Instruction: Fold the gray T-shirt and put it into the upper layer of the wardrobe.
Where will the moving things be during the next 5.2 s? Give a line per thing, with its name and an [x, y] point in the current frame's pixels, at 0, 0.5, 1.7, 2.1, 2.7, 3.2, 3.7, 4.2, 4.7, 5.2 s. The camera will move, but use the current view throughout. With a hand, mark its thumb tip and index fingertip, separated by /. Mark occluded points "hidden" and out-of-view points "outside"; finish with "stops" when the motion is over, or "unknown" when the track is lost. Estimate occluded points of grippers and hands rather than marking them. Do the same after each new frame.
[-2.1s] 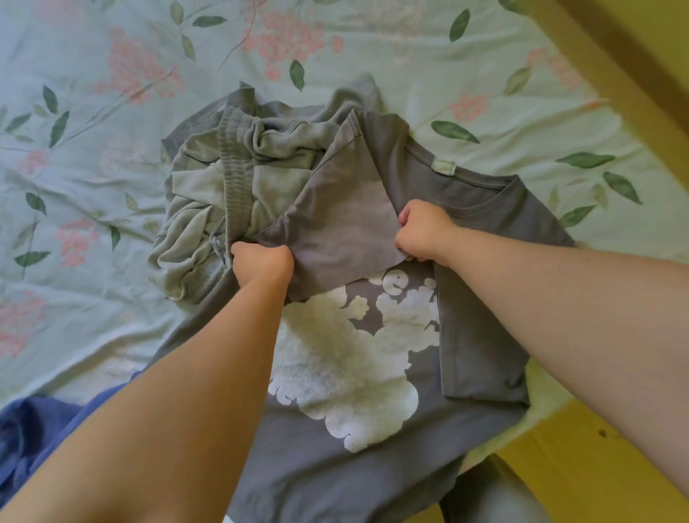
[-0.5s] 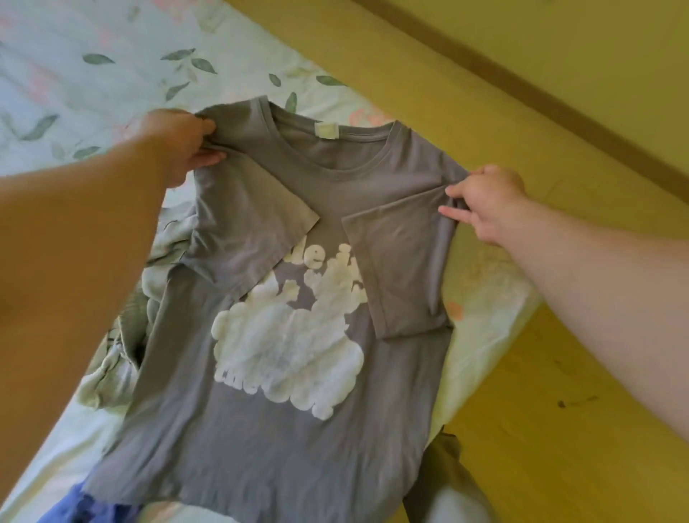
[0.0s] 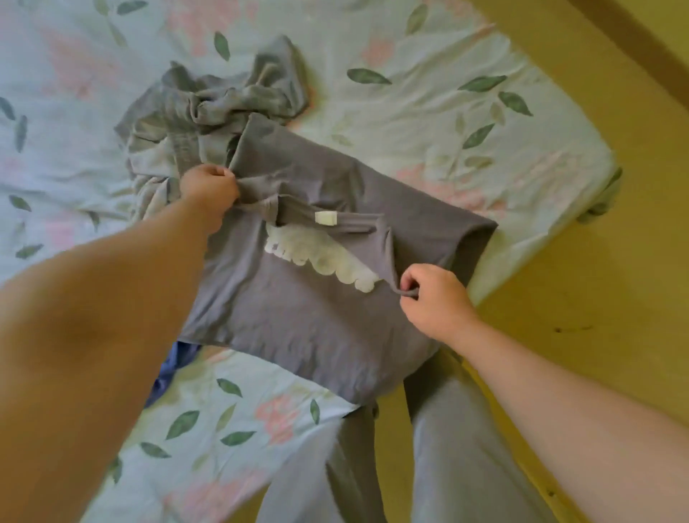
gray T-shirt with white print: [328, 264] [319, 276] [321, 273] [320, 269] [315, 274] [326, 273] [317, 279] [285, 280] [383, 290] [334, 293]
left hand: [232, 185]/[241, 179] [195, 311]/[211, 296] [226, 327]/[212, 329] [224, 340]/[201, 342] [441, 296]/[432, 290] [471, 304]/[435, 288] [412, 330]/[393, 306] [381, 371]/[392, 366] [476, 407]/[480, 391] [312, 379]/[338, 363]
right hand: [406, 298]/[408, 295] [387, 384]/[377, 381] [333, 374]/[325, 368] [337, 386]/[328, 383] [450, 264]/[462, 255] [455, 268]/[459, 271] [422, 254]/[426, 262] [367, 247]/[368, 242] [614, 242]/[580, 249] [405, 197]/[395, 208]

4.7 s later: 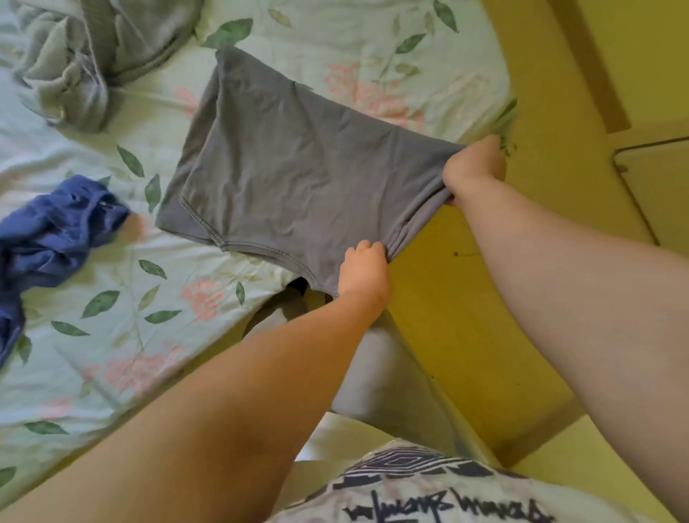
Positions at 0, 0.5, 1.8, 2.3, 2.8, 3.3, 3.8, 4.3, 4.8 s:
gray T-shirt with white print: [307, 173] [260, 167] [269, 158] [260, 167] [264, 161] [273, 144] [247, 177] [266, 138] [279, 142]
left hand: [374, 274]/[379, 263] [237, 248]/[261, 238] [213, 106]/[212, 85] [253, 65]/[266, 69] [244, 66]/[237, 66] [239, 36]/[239, 44] [173, 158]/[187, 142] [200, 82]/[175, 69] [242, 114]/[203, 100]
right hand: [487, 140]/[466, 151] [331, 76]/[321, 86] [288, 87]/[325, 109] [311, 110]/[323, 111] [326, 110]/[347, 130] [342, 92]/[357, 79] [287, 218]/[285, 199] [318, 98]/[329, 103] [353, 103]/[356, 103]

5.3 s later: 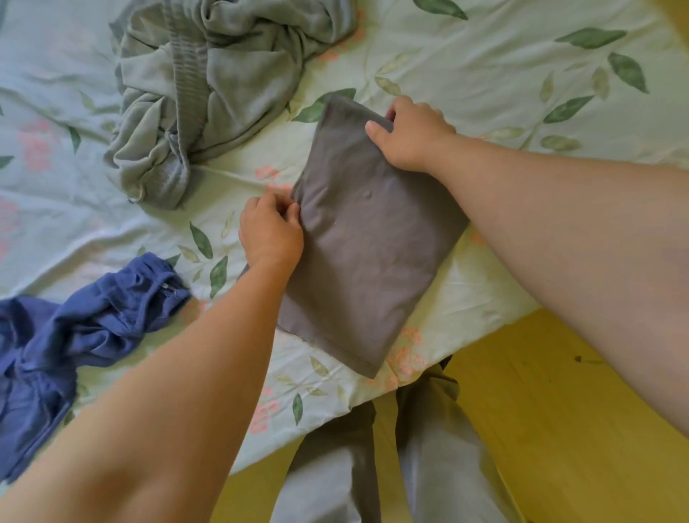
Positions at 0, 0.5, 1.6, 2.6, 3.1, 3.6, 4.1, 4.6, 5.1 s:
gray T-shirt with white print: [361, 237] [360, 239] [359, 233] [306, 300] [313, 304] outside hidden hidden hidden
left hand: [292, 203]/[291, 206] [294, 206]/[290, 209] [402, 240]/[313, 201] [258, 263]/[258, 254] [280, 299]/[268, 267] [286, 513]/[293, 425] unknown
right hand: [367, 121]/[392, 120] [371, 126]/[394, 123] [353, 119]/[368, 112] [329, 293]/[343, 280] [356, 301]/[368, 318] outside unknown

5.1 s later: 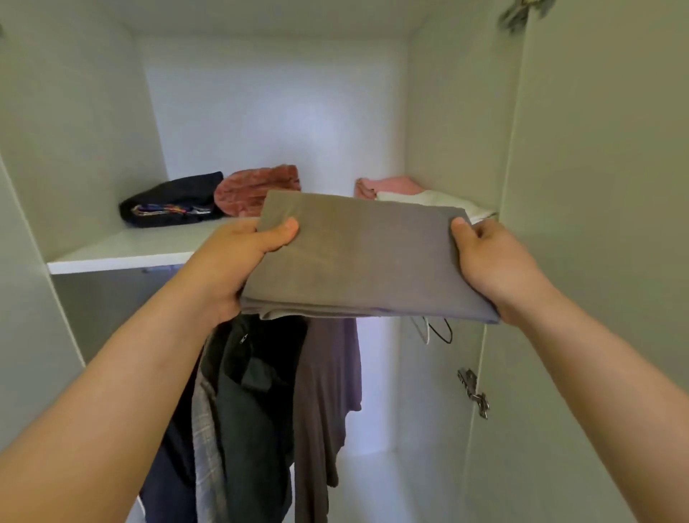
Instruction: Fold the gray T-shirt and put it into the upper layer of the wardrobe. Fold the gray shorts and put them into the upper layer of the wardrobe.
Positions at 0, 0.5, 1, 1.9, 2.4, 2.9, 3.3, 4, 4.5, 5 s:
gray T-shirt with white print: [366, 257] [349, 208] [353, 217] hidden hidden hidden hidden hidden hidden hidden
left hand: [297, 227]/[304, 238] [305, 159]/[314, 167] [361, 207]/[355, 207] [109, 484]/[132, 517] unknown
right hand: [459, 217]/[457, 242] [378, 210]/[373, 208] [364, 216]/[371, 231] [112, 424]/[157, 462] unknown

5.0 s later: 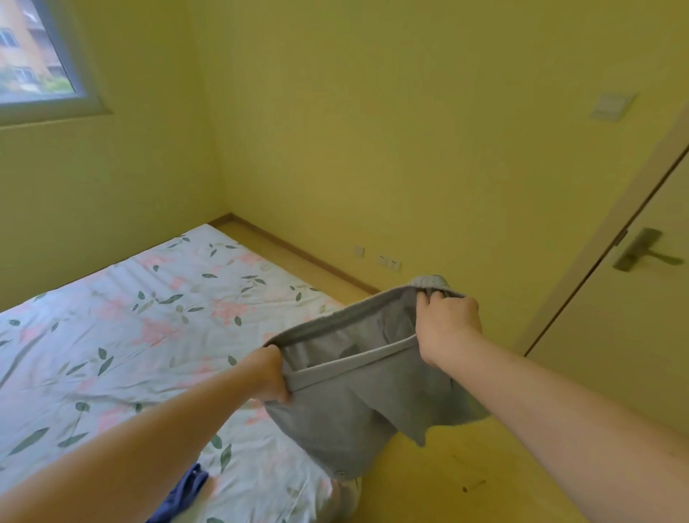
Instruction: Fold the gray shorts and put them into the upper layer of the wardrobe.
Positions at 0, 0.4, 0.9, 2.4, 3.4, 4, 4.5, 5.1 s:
light gray shorts: [366, 383] [355, 366] [351, 364] [389, 378] [375, 338] [395, 365] [411, 374] [381, 372]
left hand: [296, 399]/[279, 366] [246, 303]/[240, 313] [222, 271]/[247, 277] [297, 289]/[316, 278] [398, 231]/[412, 224] [391, 265]/[403, 260] [388, 277]/[394, 274] [395, 280]/[399, 278]
right hand: [431, 329]/[425, 287] [423, 326]/[437, 317] [432, 303]/[454, 314] [509, 332]/[494, 342] [442, 280]/[438, 290] [477, 396]/[424, 346] [503, 402]/[456, 375] [417, 380]/[459, 371]

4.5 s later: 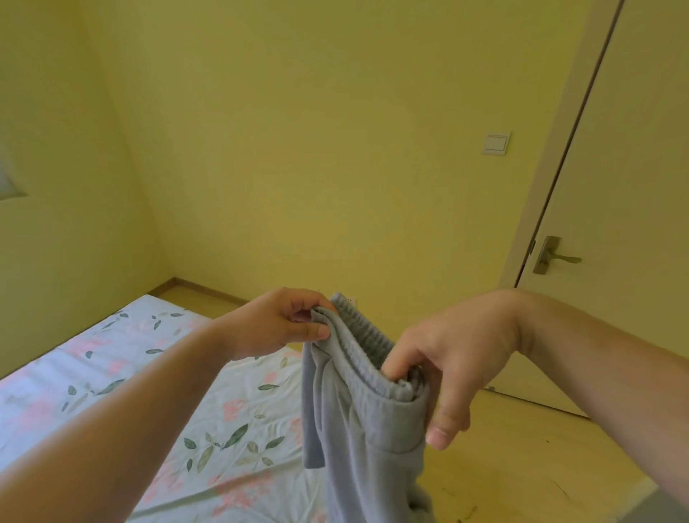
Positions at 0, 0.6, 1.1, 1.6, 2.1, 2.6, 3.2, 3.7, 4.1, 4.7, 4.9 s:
light gray shorts: [364, 421] [335, 425] [324, 435] [338, 439] [350, 427] [355, 459] [369, 450] [384, 456] [399, 452] [378, 426] [380, 428]
left hand: [325, 330]/[331, 326] [335, 330]/[338, 328] [344, 344]/[352, 341] [326, 353]/[339, 350] [323, 375]/[332, 377] [314, 369]/[327, 361] [309, 334]/[326, 337] [321, 344]/[352, 378] [355, 448]/[365, 378] [344, 335]/[343, 326] [348, 328]/[346, 316]
right hand: [431, 434]/[393, 415] [357, 431]/[393, 412] [358, 448]/[360, 431] [358, 482]/[399, 444] [419, 424]/[437, 422] [420, 466]/[439, 462] [414, 484]/[436, 476] [393, 401]/[428, 390] [409, 372]/[438, 373] [428, 376]/[454, 377] [434, 379]/[462, 377]

